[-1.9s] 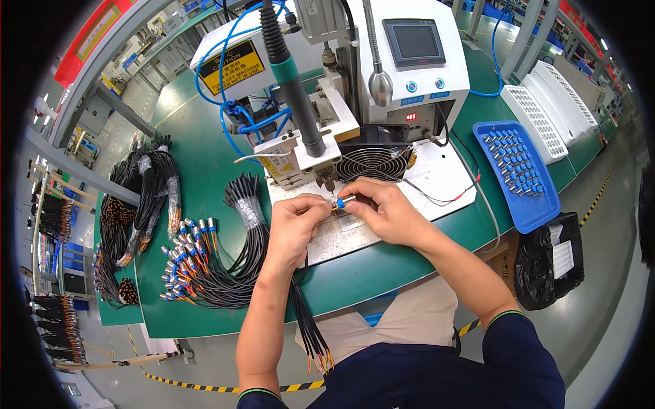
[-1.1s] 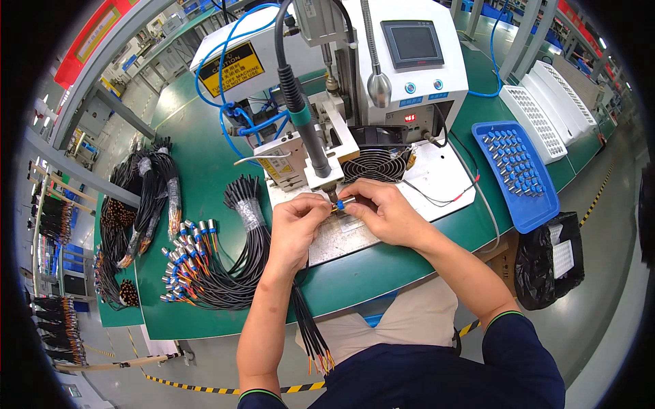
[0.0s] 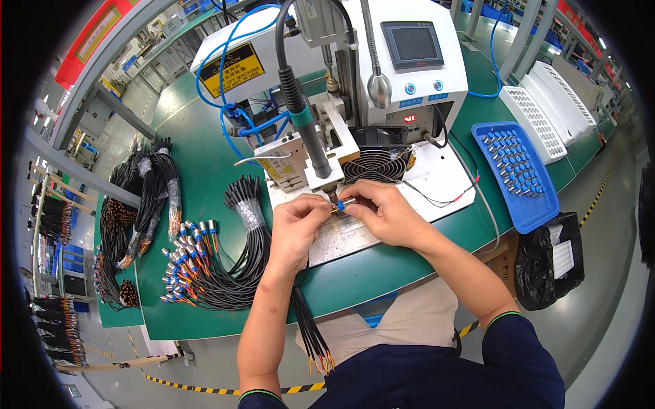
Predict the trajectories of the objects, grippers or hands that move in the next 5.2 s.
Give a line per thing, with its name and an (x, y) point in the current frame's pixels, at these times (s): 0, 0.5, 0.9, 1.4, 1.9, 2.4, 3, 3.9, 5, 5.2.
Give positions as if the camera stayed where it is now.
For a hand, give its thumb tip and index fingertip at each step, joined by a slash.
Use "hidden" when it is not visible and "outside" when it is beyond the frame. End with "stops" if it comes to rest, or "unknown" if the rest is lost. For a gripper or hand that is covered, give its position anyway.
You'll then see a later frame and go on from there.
blue and silver connector: (344, 204) (345, 204) (345, 204) (359, 225) (363, 293) (362, 299) (370, 288) (367, 284) (196, 254) hidden
black cable with coloured wire ends: (308, 261) (308, 260) (309, 263) (311, 274) (300, 321) (302, 319) (308, 311) (306, 303) (223, 292) hidden
left hand: (326, 208)/(329, 208) (326, 209)/(329, 210) (328, 207)/(330, 206) (332, 236)/(338, 244) (328, 308)/(332, 324) (331, 315)/(334, 326) (340, 311)/(338, 303) (335, 300)/(338, 296) (211, 266)/(207, 279) (282, 292)/(276, 292)

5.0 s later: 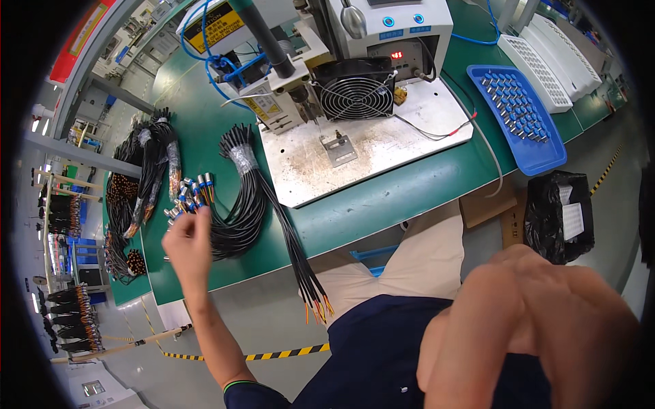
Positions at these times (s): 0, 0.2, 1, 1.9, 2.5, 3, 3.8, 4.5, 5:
blue and silver connector: hidden hidden hidden (543, 144) (505, 141) (369, 171) (365, 174) (363, 167) (354, 155)
black cable with coloured wire ends: hidden hidden (269, 246) (351, 240) (341, 200) (311, 205) (313, 200) (288, 192) (295, 193)
left hand: (205, 215)/(202, 230) (272, 234)/(267, 235) (269, 256)/(268, 245) (372, 245)/(377, 233) (355, 190)/(362, 191) (313, 175)/(323, 181) (299, 166)/(309, 171) (302, 168)/(310, 168) (300, 158)/(307, 157)
right hand: (555, 358)/(519, 368) (595, 291)/(574, 305) (591, 287)/(571, 322) (542, 143)/(550, 134) (498, 143)/(502, 138) (364, 181)/(367, 168) (360, 186)/(359, 172) (356, 180)/(359, 168) (349, 167)/(352, 153)

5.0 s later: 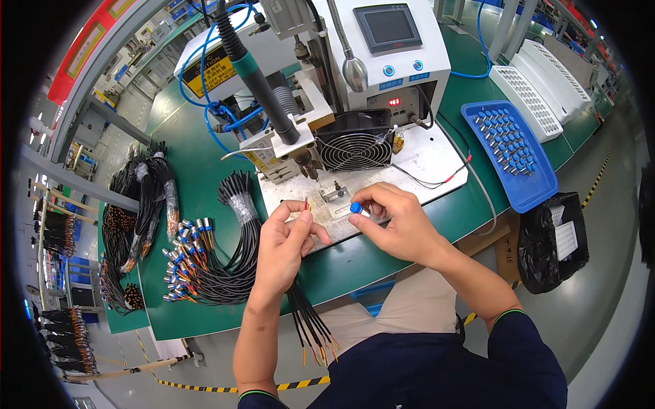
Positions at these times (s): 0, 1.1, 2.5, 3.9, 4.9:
blue and silver connector: (357, 208) (337, 183) (330, 187) stops
left hand: (304, 211)/(311, 209) (307, 196)/(313, 196) (315, 199)/(316, 199) stops
right hand: (352, 220)/(355, 205) (338, 189)/(334, 179) (333, 194)/(330, 182) stops

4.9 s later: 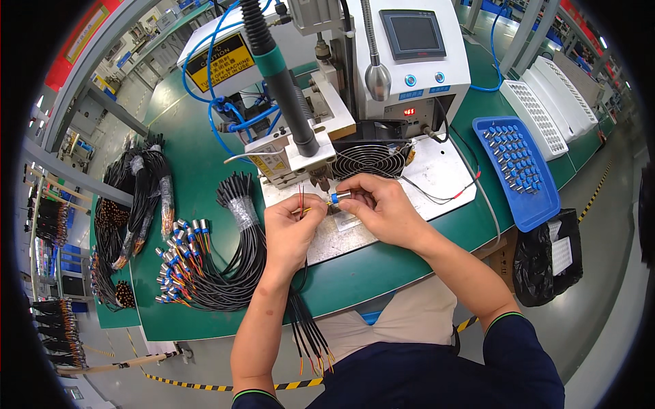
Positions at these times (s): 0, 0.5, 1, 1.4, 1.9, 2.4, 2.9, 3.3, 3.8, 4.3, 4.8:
left hand: (322, 208)/(322, 207) (303, 196)/(310, 198) (317, 207)/(318, 205) (321, 209)/(320, 208) (322, 206)/(321, 207) (322, 208)/(321, 207) (322, 207)/(321, 206) (322, 209)/(321, 206) (323, 206)/(320, 206) (314, 206)/(319, 207) (319, 209)/(322, 208)

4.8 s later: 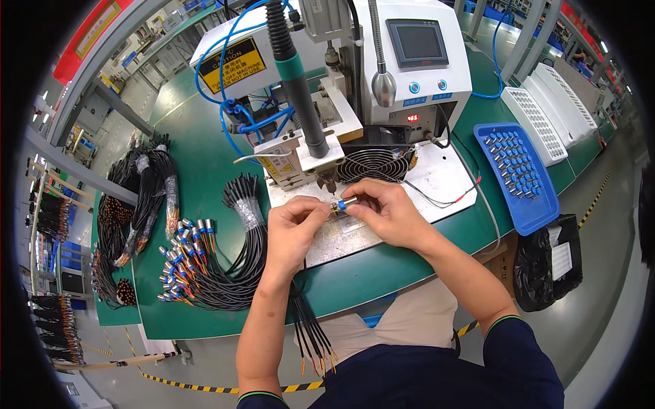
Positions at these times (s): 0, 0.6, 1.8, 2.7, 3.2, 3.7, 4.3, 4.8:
blue and silver connector: (346, 203) (344, 204) (345, 204) (346, 203) (345, 203) (356, 234) (366, 304) (359, 315)
black cable with coloured wire ends: (305, 266) (305, 269) (305, 269) (306, 268) (305, 269) (307, 257) (313, 338) (303, 343)
left hand: (324, 211)/(327, 211) (327, 211)/(329, 211) (326, 212)/(328, 211) (326, 211)/(328, 210) (326, 211)/(328, 210) (333, 244)/(332, 240) (339, 318)/(336, 312) (331, 331)/(336, 329)
right hand: (346, 213)/(343, 200) (346, 213)/(342, 199) (346, 212)/(342, 199) (346, 212)/(342, 199) (345, 212)/(342, 199) (359, 243)/(352, 228) (367, 313)/(358, 296) (360, 324)/(351, 303)

